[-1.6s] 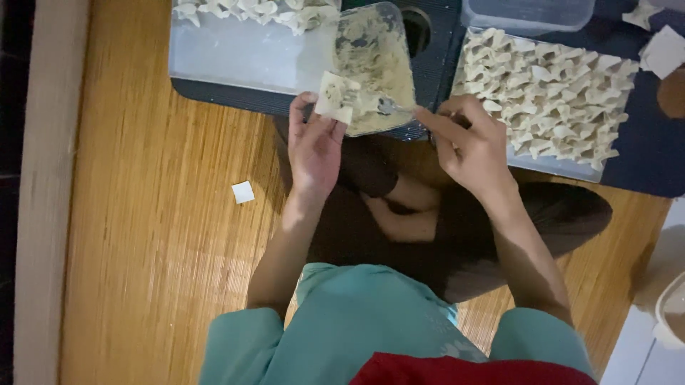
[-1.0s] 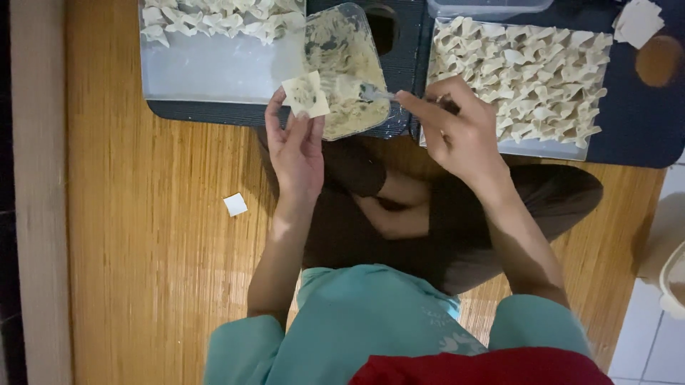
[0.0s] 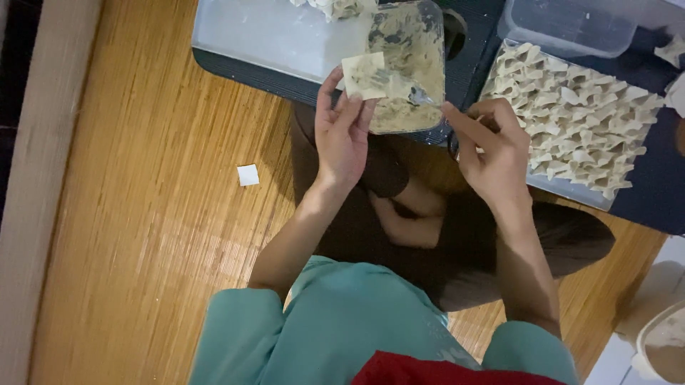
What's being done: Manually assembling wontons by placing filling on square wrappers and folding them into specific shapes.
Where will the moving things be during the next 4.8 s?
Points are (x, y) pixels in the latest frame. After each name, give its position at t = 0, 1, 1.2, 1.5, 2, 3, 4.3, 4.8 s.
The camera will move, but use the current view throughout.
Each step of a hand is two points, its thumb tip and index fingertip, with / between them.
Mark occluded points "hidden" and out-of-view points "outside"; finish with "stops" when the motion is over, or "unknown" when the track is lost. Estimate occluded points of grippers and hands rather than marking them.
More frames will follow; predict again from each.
metal fork: (430, 102) (437, 102) (449, 104) (445, 99) (445, 102) (445, 94) (457, 99) (457, 99)
square wonton wrapper: (365, 76) (360, 77) (356, 73) (372, 79) (376, 82) (364, 81) (397, 110) (398, 130)
left hand: (355, 100)/(343, 70) (350, 101)/(339, 70) (350, 100)/(335, 68) (358, 101)/(348, 68) (354, 95)/(358, 75) (341, 95)/(343, 74) (402, 135)/(368, 88) (404, 146)/(369, 109)
right hand: (461, 123)/(446, 107) (468, 122)/(456, 109) (473, 123)/(464, 113) (479, 120)/(462, 108) (479, 115)/(458, 106) (473, 110)/(455, 102) (416, 122)/(418, 119) (416, 136)/(425, 132)

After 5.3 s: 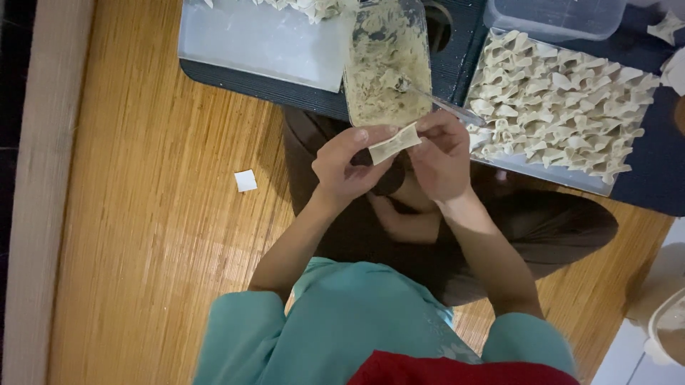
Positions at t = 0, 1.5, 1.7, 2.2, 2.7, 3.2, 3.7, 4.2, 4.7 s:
square wonton wrapper: (394, 143) (420, 131) (423, 136) (435, 144) (431, 147) (417, 137) (375, 107) (365, 89) (369, 95)
left hand: (398, 146)/(362, 126) (410, 154)/(395, 124) (412, 154)/(394, 128) (431, 155)/(398, 117) (426, 154)/(389, 125) (414, 142)/(376, 115) (370, 122)/(342, 87) (356, 101)/(340, 65) (358, 106)/(339, 67)
right hand: (418, 141)/(422, 130) (421, 133)/(420, 122) (424, 134)/(426, 124) (436, 145)/(438, 130) (432, 149)/(435, 137) (423, 132)/(423, 123) (448, 115)/(444, 92) (480, 123)/(467, 114) (466, 143)/(461, 123)

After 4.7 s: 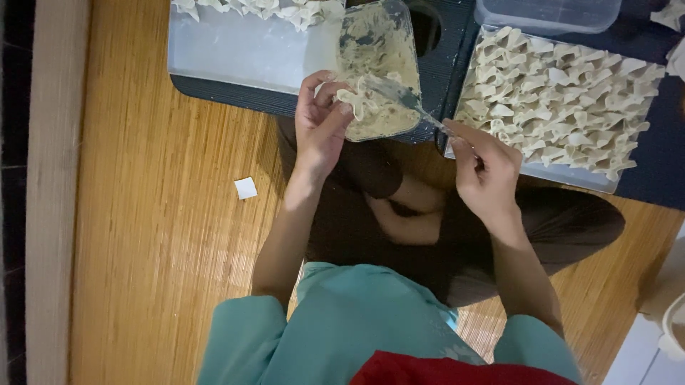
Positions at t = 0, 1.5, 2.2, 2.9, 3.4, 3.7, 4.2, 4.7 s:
metal fork: (422, 112) (434, 97) (421, 117) (415, 118) stops
square wonton wrapper: (359, 99) (355, 90) (345, 99) (352, 136) (305, 137) (220, 67) (203, 33) (198, 32)
left hand: (349, 111)/(328, 74) (349, 99)/(323, 77) (340, 108)/(315, 85) (350, 141)/(328, 112) (307, 141)/(280, 117) (224, 76)/(189, 53) (196, 40)/(187, 26) (187, 41)/(157, 19)
right hand: (458, 143)/(452, 124) (473, 123)/(463, 141) (429, 125)/(427, 105) (358, 134)/(357, 123) (313, 134)/(307, 124) (305, 182)/(294, 167) (295, 173)/(281, 174) (306, 160)/(288, 161)

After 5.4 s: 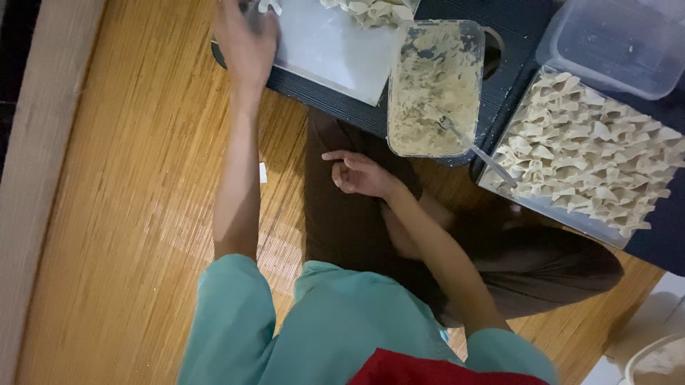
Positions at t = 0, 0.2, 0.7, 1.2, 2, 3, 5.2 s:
left hand: (270, 14)/outside (278, 15)/outside (273, 8)/outside (275, 14)/outside (312, 112)/(294, 100) (318, 117)/(306, 102) (327, 118)/(318, 105)
right hand: (346, 159)/(326, 157) (346, 160)/(325, 157) (346, 161)/(324, 158) (359, 185)/(344, 166) outside outside outside

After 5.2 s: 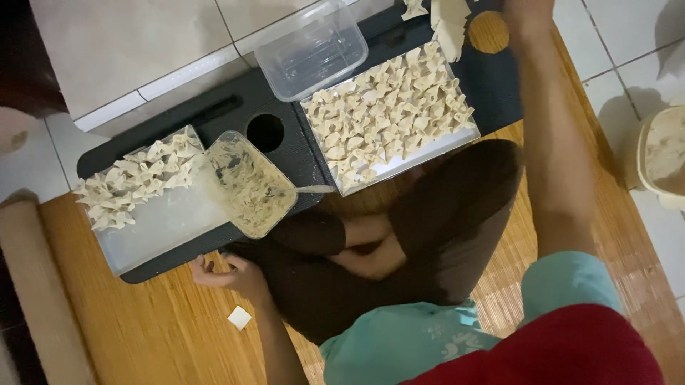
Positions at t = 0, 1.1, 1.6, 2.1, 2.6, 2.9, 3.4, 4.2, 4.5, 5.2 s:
metal fork: (300, 189) (300, 189) (300, 189) (299, 189) (279, 173) (264, 159) (247, 154) (270, 152) (266, 156) (282, 201)
square wonton wrapper: hidden (299, 201) (291, 233) (256, 238) (257, 245) (264, 246) (264, 247) (264, 244) (257, 244) (255, 217)
left hand: (221, 254)/(201, 256) (287, 207)/(279, 198) (292, 232)/(283, 221) (250, 249)/(240, 228) (263, 252)/(242, 233) (261, 250)/(254, 234) (266, 253)/(251, 234) (266, 250)/(249, 230) (257, 251)/(241, 231) (251, 234)/(239, 206)
right hand: outside (312, 191)/(308, 186) (305, 225)/(292, 213) (315, 192)/(299, 188) (301, 168)/(286, 166) (284, 148)/(278, 153) (263, 145)/(265, 153) (274, 146)/(273, 143) (280, 146)/(276, 146) (303, 200)/(288, 200)

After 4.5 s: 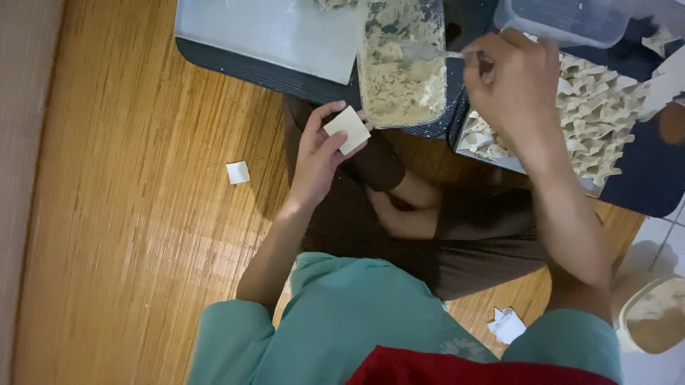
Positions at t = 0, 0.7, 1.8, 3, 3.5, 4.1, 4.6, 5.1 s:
metal fork: (445, 53) (425, 111) (435, 126) (461, 89) (434, 60) (422, 60) (423, 84) (419, 114)
square wonton wrapper: (347, 129) (369, 103) (357, 87) (345, 83) (350, 106) (353, 105) (354, 97) (361, 98)
left hand: (342, 138)/(341, 104) (354, 116)/(357, 77) (348, 101)/(336, 67) (332, 98)/(316, 73) (339, 122)/(324, 94) (342, 121)/(328, 92) (343, 110)/(326, 78) (346, 114)/(334, 80)
right hand: (474, 57)/(470, 53) (447, 129)/(436, 116) (458, 136)/(448, 128) (502, 109)/(479, 93) (461, 71)/(451, 57) (442, 69)/(431, 60) (464, 97)/(441, 90) (459, 123)/(440, 119)

